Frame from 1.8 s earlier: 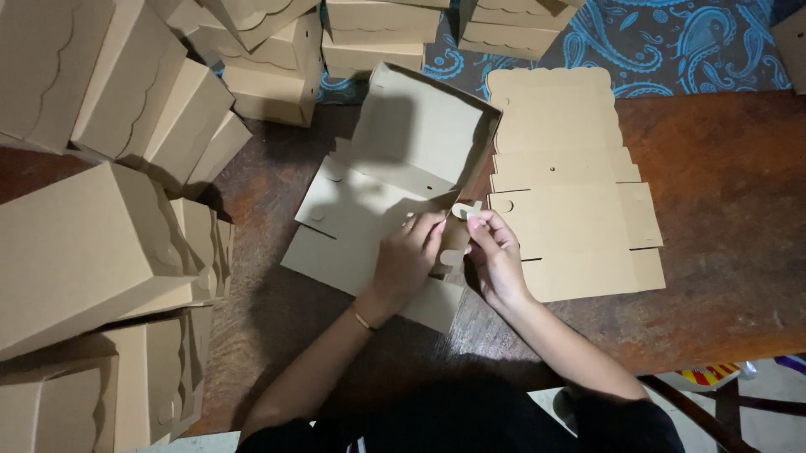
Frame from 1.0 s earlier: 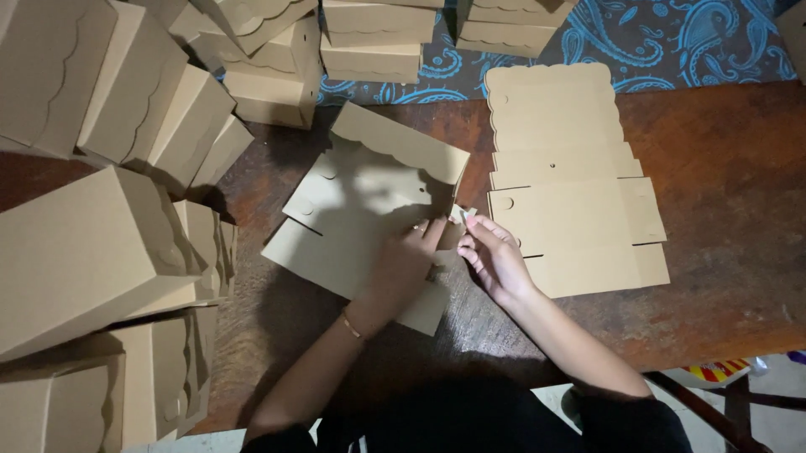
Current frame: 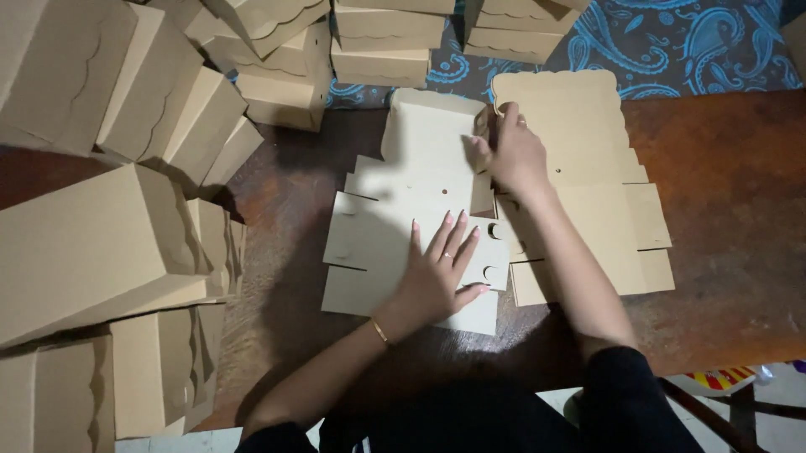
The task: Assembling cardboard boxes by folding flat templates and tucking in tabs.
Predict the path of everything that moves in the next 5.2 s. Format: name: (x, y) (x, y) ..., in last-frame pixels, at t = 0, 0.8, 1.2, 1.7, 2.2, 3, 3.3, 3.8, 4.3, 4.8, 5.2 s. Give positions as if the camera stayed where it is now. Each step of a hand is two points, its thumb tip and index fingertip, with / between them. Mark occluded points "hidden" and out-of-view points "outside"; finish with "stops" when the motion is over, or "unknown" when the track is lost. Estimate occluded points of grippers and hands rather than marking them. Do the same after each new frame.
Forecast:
partly folded cardboard box with scalloped lid: (422, 208) (423, 211) (420, 210) (411, 209) (411, 208) (416, 201) (418, 202) (420, 202) (393, 198) (369, 211) (393, 202)
left hand: (486, 288)/(479, 231) (483, 278)/(465, 223) (478, 276)/(465, 225) (474, 277)/(462, 235) (473, 275)/(460, 237) (477, 275)/(463, 234) (479, 276)/(468, 229) (458, 242)/(456, 207) (459, 237)/(459, 204) (418, 207)/(421, 193) (440, 222)/(445, 205)
right hand: (473, 142)/(501, 111) (490, 141)/(485, 143) (459, 172)/(462, 174) (408, 199)/(413, 167) (408, 193)/(412, 171) (445, 203)/(458, 158) (505, 186)/(508, 183) (481, 219)/(487, 215) (450, 242)/(453, 220) (444, 259)/(450, 260) (477, 221)/(469, 225)

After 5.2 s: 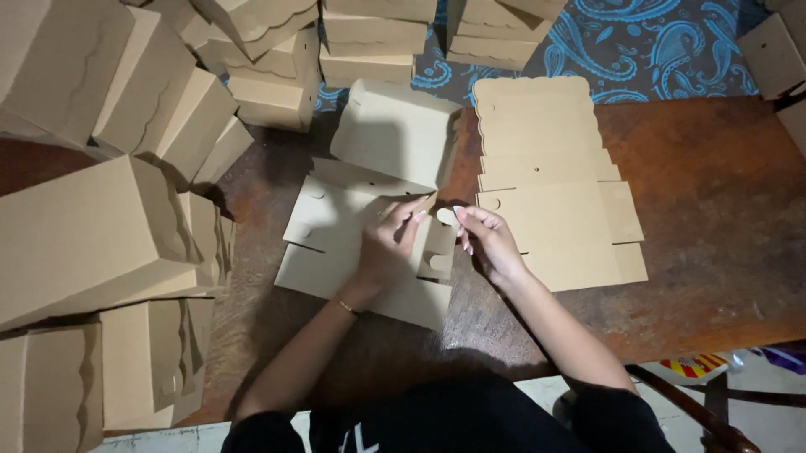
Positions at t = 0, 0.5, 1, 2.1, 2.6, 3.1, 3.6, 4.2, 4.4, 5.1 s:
partly folded cardboard box with scalloped lid: (378, 199) (388, 201) (389, 203) (389, 200) (392, 201) (395, 201) (415, 202) (428, 199) (431, 199) (430, 185)
left hand: (423, 216)/(426, 199) (432, 227)/(437, 206) (438, 231)/(449, 209) (437, 232)/(448, 214) (437, 237)/(449, 226) (453, 242)/(459, 216) (480, 308)/(476, 237) (471, 282)/(472, 244) (402, 226)/(369, 178) (369, 207)/(380, 173)
right hand: (459, 217)/(452, 221) (462, 217)/(455, 221) (460, 216)/(452, 221) (458, 220)/(453, 226) (457, 220)/(457, 231) (461, 209)/(462, 219) (465, 212)/(477, 220) (480, 215)/(493, 231) (477, 213)/(487, 231) (439, 166)/(425, 205)

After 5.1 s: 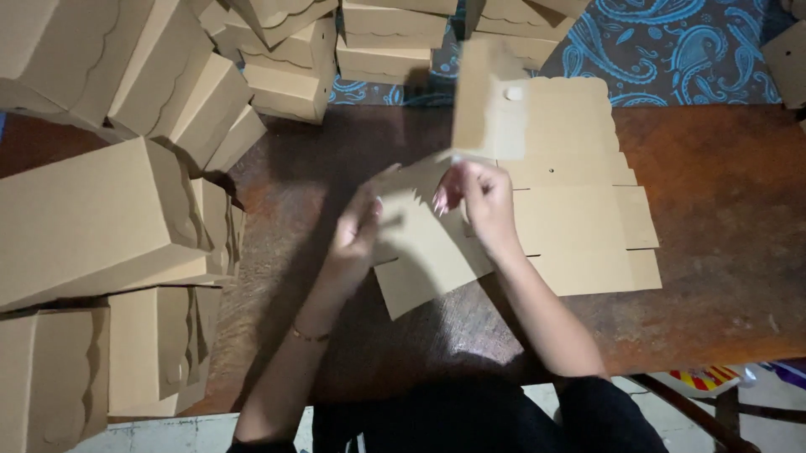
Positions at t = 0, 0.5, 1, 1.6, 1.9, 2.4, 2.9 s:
partly folded cardboard box with scalloped lid: (447, 182) (443, 188) (459, 191) (452, 182) (450, 176) (443, 180) (427, 185)
left hand: (384, 202)/(396, 168) (381, 187)/(389, 162) (407, 164)/(399, 185) (408, 161)/(400, 184) (407, 163)/(398, 185) (385, 184)/(374, 195) (372, 199)/(359, 203)
right hand: (457, 163)/(440, 203) (456, 159)/(460, 181) (454, 167)/(458, 196) (423, 168)/(417, 192) (417, 164)/(410, 188) (397, 169)/(392, 188) (381, 190)/(377, 207)

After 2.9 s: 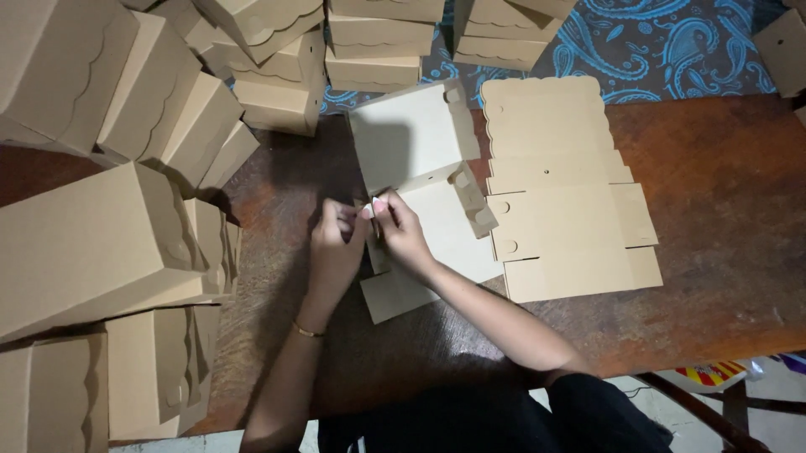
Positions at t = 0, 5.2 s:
partly folded cardboard box with scalloped lid: (422, 191) (405, 198)

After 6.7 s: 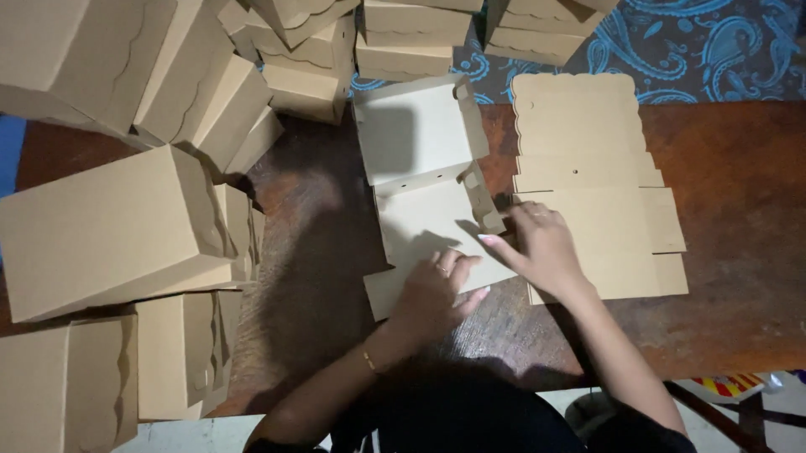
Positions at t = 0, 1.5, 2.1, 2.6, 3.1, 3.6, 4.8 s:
partly folded cardboard box with scalloped lid: (426, 195) (438, 162) (433, 158) (407, 174) (439, 162) (443, 168) (492, 183)
left hand: (483, 292)/(477, 259) (442, 253)/(433, 258) (437, 239)/(440, 231) (445, 249)/(438, 241) (446, 256)/(443, 221) (440, 248)/(440, 232) (446, 261)/(452, 253)
right hand: (488, 238)/(504, 223) (488, 214)/(489, 222) (463, 240)/(459, 244) (468, 247)/(456, 245) (464, 251)/(456, 251) (456, 250)/(451, 249) (471, 266)/(467, 251)

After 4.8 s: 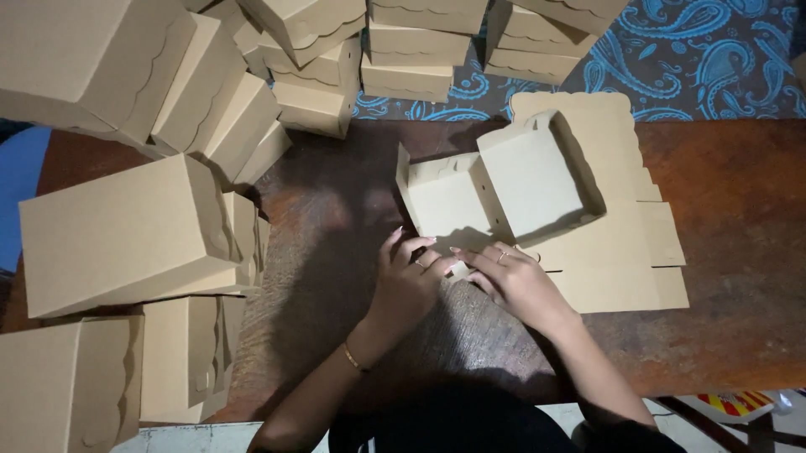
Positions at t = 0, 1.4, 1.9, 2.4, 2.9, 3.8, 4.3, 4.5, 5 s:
partly folded cardboard box with scalloped lid: (491, 195) (510, 205) (509, 203) (506, 205) (509, 207) (471, 182) (480, 184) (475, 177) (446, 176)
left hand: (446, 271)/(452, 264) (448, 277)/(444, 260) (447, 270)/(442, 260) (449, 271)/(446, 266) (445, 256)/(437, 234) (410, 236)/(387, 191) (415, 255)/(430, 220) (425, 248)/(431, 220) (401, 227)/(390, 221)
right hand: (471, 277)/(467, 262) (462, 278)/(461, 269) (466, 274)/(460, 265) (466, 273)/(463, 273) (461, 278)/(467, 277) (442, 214)/(436, 175) (422, 197)/(416, 170) (411, 196)/(406, 173) (413, 267)/(437, 259)

